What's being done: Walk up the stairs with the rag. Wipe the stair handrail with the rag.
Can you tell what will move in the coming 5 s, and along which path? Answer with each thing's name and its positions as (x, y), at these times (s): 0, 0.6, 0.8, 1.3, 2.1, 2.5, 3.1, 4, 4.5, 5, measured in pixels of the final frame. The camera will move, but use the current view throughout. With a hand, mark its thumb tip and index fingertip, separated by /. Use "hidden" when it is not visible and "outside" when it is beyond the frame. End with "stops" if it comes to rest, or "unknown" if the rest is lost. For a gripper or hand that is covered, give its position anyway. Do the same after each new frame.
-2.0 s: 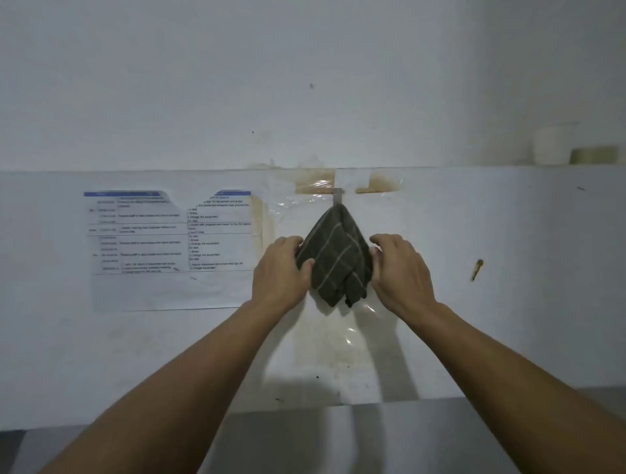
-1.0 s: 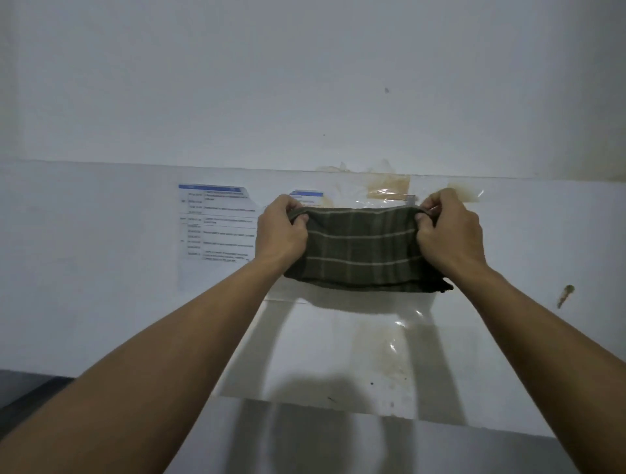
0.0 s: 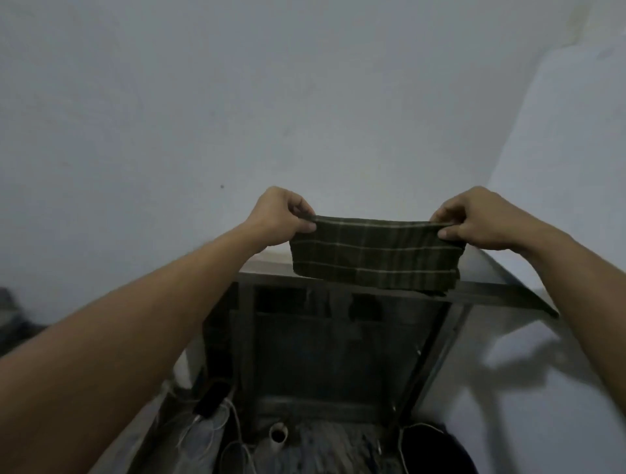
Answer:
green plaid rag: (377, 254) (33, 285) outside outside hidden hidden hidden hidden hidden hidden
left hand: (313, 224)/(314, 221) outside outside unknown
right hand: (442, 236)/(432, 232) (107, 235)/(98, 235) outside outside unknown

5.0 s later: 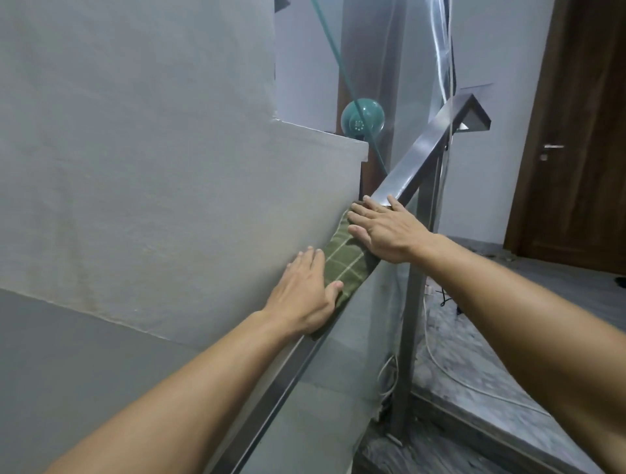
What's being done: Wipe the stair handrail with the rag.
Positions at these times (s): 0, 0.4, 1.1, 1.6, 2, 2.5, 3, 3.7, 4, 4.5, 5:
green plaid rag: (345, 261) (340, 263) (264, 372) outside outside outside hidden hidden hidden hidden hidden
left hand: (338, 280)/(319, 251) (337, 293)/(314, 260) (251, 425)/(221, 367) outside outside unknown
right hand: (351, 225)/(348, 211) (353, 238)/(347, 214) (281, 344)/(274, 304) outside/(172, 441) outside unknown

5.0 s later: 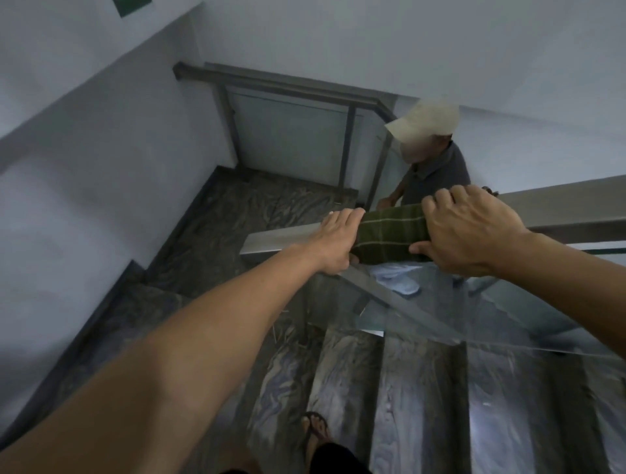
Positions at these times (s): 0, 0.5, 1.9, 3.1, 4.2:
green plaid rag: (391, 235) (305, 244) (257, 251) (256, 276) (258, 271)
left hand: (356, 260)/(365, 211) (286, 264)/(294, 223) (247, 276)/(258, 243) (257, 263)/(274, 264) (245, 253)/(264, 267)
right hand: (404, 241)/(433, 211) (299, 252)/(328, 225) (253, 262)/(258, 234) (237, 290)/(256, 288) (249, 279)/(258, 291)

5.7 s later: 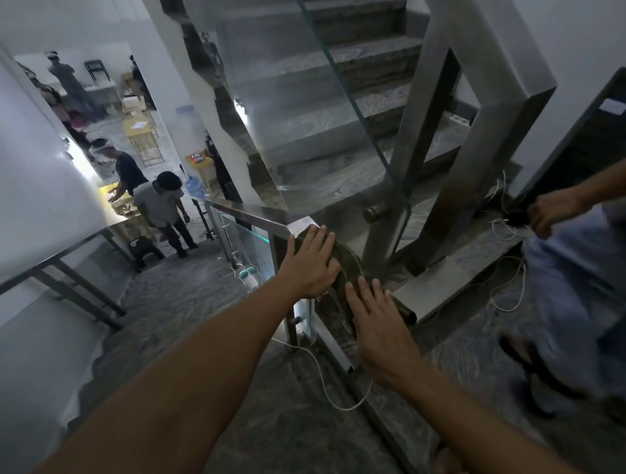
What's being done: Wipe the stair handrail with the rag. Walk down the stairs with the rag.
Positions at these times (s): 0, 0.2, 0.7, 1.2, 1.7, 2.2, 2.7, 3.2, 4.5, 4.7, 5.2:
green plaid rag: (348, 274) (342, 263) (329, 248) (317, 236) (346, 287) (413, 301) (451, 284) (554, 396) outside outside outside
left hand: (336, 256)/(330, 230) (331, 246)/(324, 223) (318, 230)/(312, 210) (304, 223)/(309, 219) (333, 269)/(320, 246) (411, 317)/(380, 280) (440, 310)/(432, 280) (493, 378)/(497, 360) outside outside outside
right hand: (348, 323)/(351, 276) (336, 315)/(342, 262) (323, 289)/(327, 246) (315, 279)/(314, 240) (362, 343)/(351, 298) (445, 325)/(428, 277) (482, 290)/(461, 267) (604, 407)/(584, 407) outside outside outside

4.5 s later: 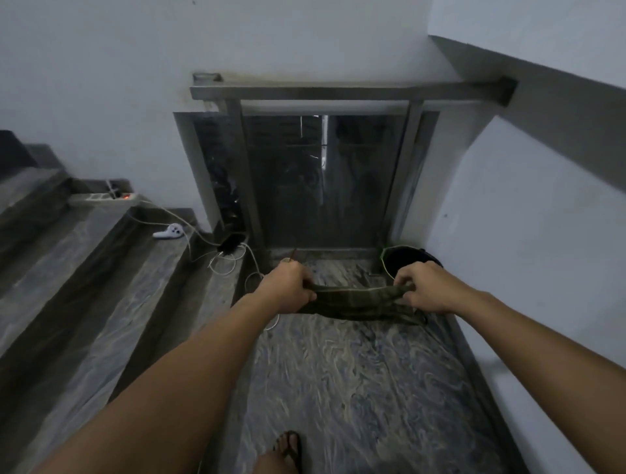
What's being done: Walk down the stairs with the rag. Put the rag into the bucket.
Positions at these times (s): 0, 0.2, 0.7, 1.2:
green plaid rag: (357, 302) (360, 256) (390, 221) (406, 248)
left hand: (315, 293)/(316, 293) (323, 251)/(325, 250) (362, 214)/(366, 214) (390, 243)/(394, 243)
right hand: (399, 299)/(392, 295) (397, 256)/(392, 254) (419, 225)/(415, 218) (421, 248)/(419, 250)

